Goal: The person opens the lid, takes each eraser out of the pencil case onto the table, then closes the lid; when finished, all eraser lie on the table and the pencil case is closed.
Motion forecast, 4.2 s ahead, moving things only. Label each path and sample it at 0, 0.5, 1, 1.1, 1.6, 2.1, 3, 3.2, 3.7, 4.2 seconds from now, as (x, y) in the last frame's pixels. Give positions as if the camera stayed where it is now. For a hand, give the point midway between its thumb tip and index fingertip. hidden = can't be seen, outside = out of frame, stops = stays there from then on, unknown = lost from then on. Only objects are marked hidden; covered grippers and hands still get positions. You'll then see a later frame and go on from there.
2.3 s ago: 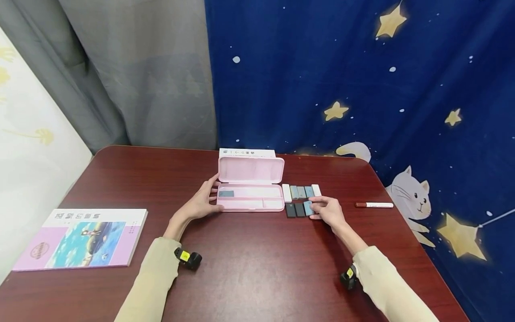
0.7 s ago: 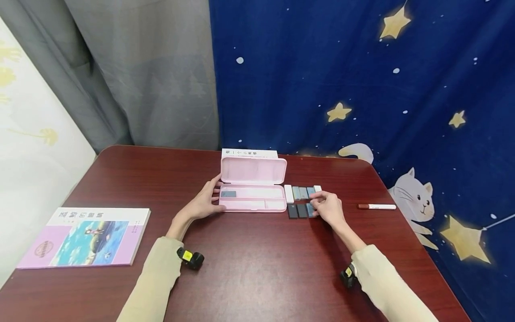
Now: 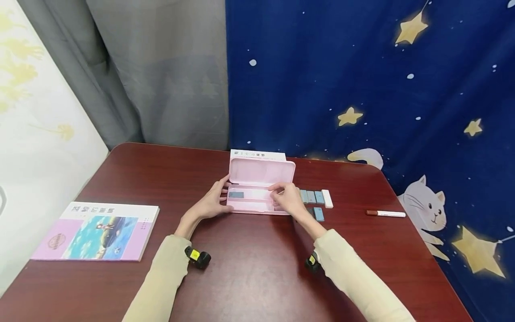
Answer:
gray-blue eraser: (236, 195) (236, 195) (236, 195) (236, 195) (232, 194) (236, 189) (261, 193) (267, 192) (288, 196) (319, 203)
right hand: (266, 193) (236, 189) (227, 192) (227, 192) (228, 192) (231, 183) (257, 187) (263, 188) (286, 191) (316, 199)

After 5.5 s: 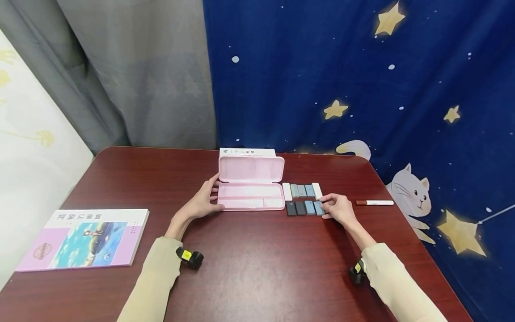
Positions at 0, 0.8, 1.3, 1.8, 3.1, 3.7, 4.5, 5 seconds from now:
left hand: (216, 191) (217, 188) (214, 180) (215, 182) (213, 187) (219, 190) (232, 195) (238, 200)
right hand: (316, 204) (313, 194) (281, 182) (277, 182) (274, 183) (269, 191) (252, 199) (250, 198)

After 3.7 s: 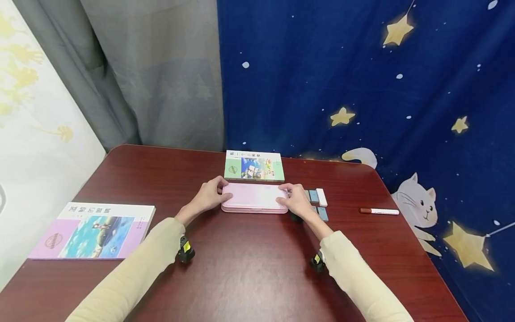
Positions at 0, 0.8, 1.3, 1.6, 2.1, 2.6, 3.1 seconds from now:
left hand: (224, 190) (237, 196) (243, 201) (246, 199) unknown
right hand: (274, 194) (257, 201) stops

